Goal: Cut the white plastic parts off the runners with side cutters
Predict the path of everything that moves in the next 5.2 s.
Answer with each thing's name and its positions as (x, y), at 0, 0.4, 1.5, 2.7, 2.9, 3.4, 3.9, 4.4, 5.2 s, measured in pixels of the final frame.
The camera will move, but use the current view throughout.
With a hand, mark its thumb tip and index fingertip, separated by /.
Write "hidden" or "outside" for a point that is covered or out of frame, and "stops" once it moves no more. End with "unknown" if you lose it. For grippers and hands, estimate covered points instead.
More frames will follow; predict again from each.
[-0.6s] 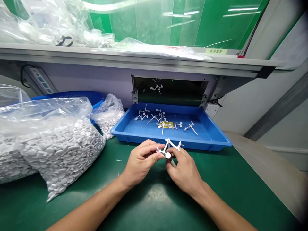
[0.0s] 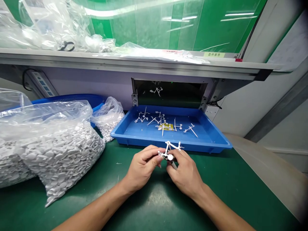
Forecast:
side cutters: (172, 162) (173, 162) (176, 154) (171, 157) (173, 156) (175, 160) (168, 160) (168, 161) (175, 153)
white plastic runner: (170, 148) (171, 147) hidden (151, 168) (152, 165) (159, 142) (160, 146) (160, 148) (162, 157)
left hand: (163, 157)/(168, 153) (164, 157)/(168, 153) (164, 153)/(168, 148) (148, 162)/(155, 153) (147, 158)/(149, 158) (157, 154)/(158, 149) (161, 157)/(160, 155) (161, 157)/(159, 158) (162, 157)/(160, 157)
right hand: (171, 163)/(167, 160) (171, 163)/(168, 162) (168, 158)/(166, 163) (169, 162)/(167, 165) (169, 161)/(168, 163) (167, 164)/(164, 159) (171, 165)/(167, 161) (171, 166)/(168, 163) (172, 158)/(168, 149)

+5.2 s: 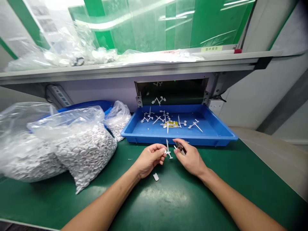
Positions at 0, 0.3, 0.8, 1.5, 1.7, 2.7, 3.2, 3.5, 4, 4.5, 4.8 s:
side cutters: (180, 147) (168, 156) (175, 151) (185, 142) (207, 126) (267, 120) (280, 115) (180, 149) (177, 152) (178, 154) (182, 152)
white plastic runner: (168, 151) (165, 157) (165, 157) (176, 150) (197, 131) (252, 120) hidden hidden hidden hidden hidden
white plastic runner: (186, 145) (186, 145) (186, 145) (186, 145) (186, 145) (186, 145) (170, 138) (161, 133) (164, 136) (167, 139) (155, 142)
round white plastic part: hidden hidden hidden hidden hidden hidden hidden (167, 143) (171, 146) (173, 149) (166, 145)
left hand: (167, 149)/(166, 151) (120, 108)/(120, 109) (158, 140)/(159, 141) (169, 154)/(170, 157) (165, 149)/(166, 153) (185, 154)/(182, 149) unknown
right hand: (177, 152)/(174, 143) (171, 159)/(167, 153) (177, 154)/(176, 155) (177, 147)/(176, 149) (197, 131)/(196, 133) (252, 121)/(252, 119) (253, 120)/(249, 116) (184, 154)/(182, 154) (177, 156)/(175, 155) (179, 157)/(178, 159) (178, 157)/(180, 161)

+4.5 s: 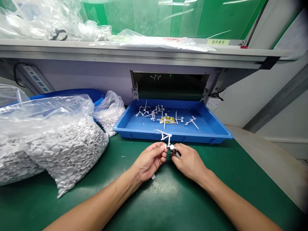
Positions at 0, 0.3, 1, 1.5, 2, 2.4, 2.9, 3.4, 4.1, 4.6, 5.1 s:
side cutters: (175, 151) (179, 150) (159, 151) (163, 155) (177, 133) (177, 135) (172, 144) (172, 146) (176, 143) (160, 159) (249, 126)
white plastic runner: (166, 136) (152, 139) (152, 149) (152, 149) (165, 130) (167, 133) (166, 132) (166, 133) (155, 151) (155, 151) (238, 118)
round white plastic part: (172, 147) (164, 143) (147, 130) (122, 112) hidden hidden hidden hidden hidden hidden hidden
left hand: (166, 147)/(165, 146) (165, 146)/(165, 143) (148, 130)/(146, 129) (122, 107)/(120, 109) (156, 131)/(155, 130) (170, 145)/(170, 143) (161, 144)/(163, 144) (162, 147)/(164, 149) (149, 138)/(152, 137) unknown
right hand: (176, 155)/(175, 156) (176, 155)/(178, 159) (159, 155)/(160, 153) (162, 156)/(161, 158) (169, 140)/(169, 140) (169, 141)/(167, 141) (175, 148)/(171, 145) (175, 150)/(171, 147) (172, 146)/(171, 145) (165, 161)/(164, 161) (227, 127)/(222, 128)

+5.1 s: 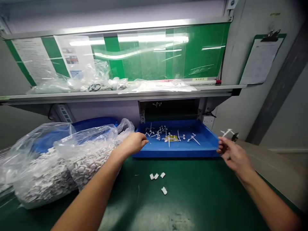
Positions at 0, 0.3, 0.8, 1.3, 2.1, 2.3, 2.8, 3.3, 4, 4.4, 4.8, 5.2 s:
side cutters: (234, 138) (218, 134) (198, 163) (193, 162) (187, 171) (187, 171) (187, 174) (187, 170) (194, 158) (189, 163) (185, 170) (199, 161)
white plastic runner: (149, 133) (149, 133) (171, 133) (176, 153) (182, 159) (182, 159) (180, 160) (178, 158) (185, 162) (185, 162) (180, 167) (175, 159)
left hand: (148, 141)/(146, 143) (151, 133)/(149, 131) (170, 136)/(169, 139) (182, 165)/(182, 164) (179, 170)/(183, 167) (179, 169)/(183, 168) (181, 172)/(185, 170) (181, 169)/(184, 169) (167, 171)/(168, 171) (180, 172)/(179, 169) (180, 172)/(177, 174) (173, 160)/(175, 159)
right hand: (219, 140)/(217, 141) (210, 138)/(208, 136) (192, 165)/(189, 151) (188, 164)/(184, 158) (189, 174)/(186, 172) (189, 174)/(188, 173) (191, 177)/(192, 180) (189, 174)/(187, 174) (192, 162)/(192, 164) (191, 167)/(187, 166) (186, 173)/(183, 174) (191, 164)/(187, 157)

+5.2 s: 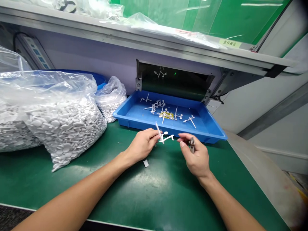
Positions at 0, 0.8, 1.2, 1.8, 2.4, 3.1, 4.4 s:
side cutters: (192, 144) (174, 147) (173, 149) (176, 158) (171, 151) (178, 153) (197, 138)
white plastic runner: (164, 136) (171, 151) (170, 153) (160, 161) (164, 147) (171, 152) (172, 137)
left hand: (161, 137)/(164, 137) (167, 146)/(172, 142) (167, 148)/(172, 144) (145, 125)/(146, 123) (104, 104)/(109, 105) (163, 152)/(165, 154) (177, 152)/(176, 150)
right hand: (181, 145)/(178, 137) (174, 152)/(170, 145) (175, 153)/(170, 152) (171, 160)/(166, 153) (169, 158)/(165, 156) (173, 160)/(169, 160) (184, 142)/(182, 138)

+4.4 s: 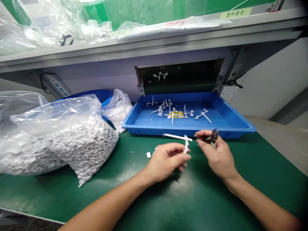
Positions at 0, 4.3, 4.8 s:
side cutters: (213, 137) (156, 75) (155, 101)
white plastic runner: hidden (152, 79) (152, 113)
right hand: (198, 143)/(196, 138) (155, 79)/(157, 77) (152, 108)/(158, 113)

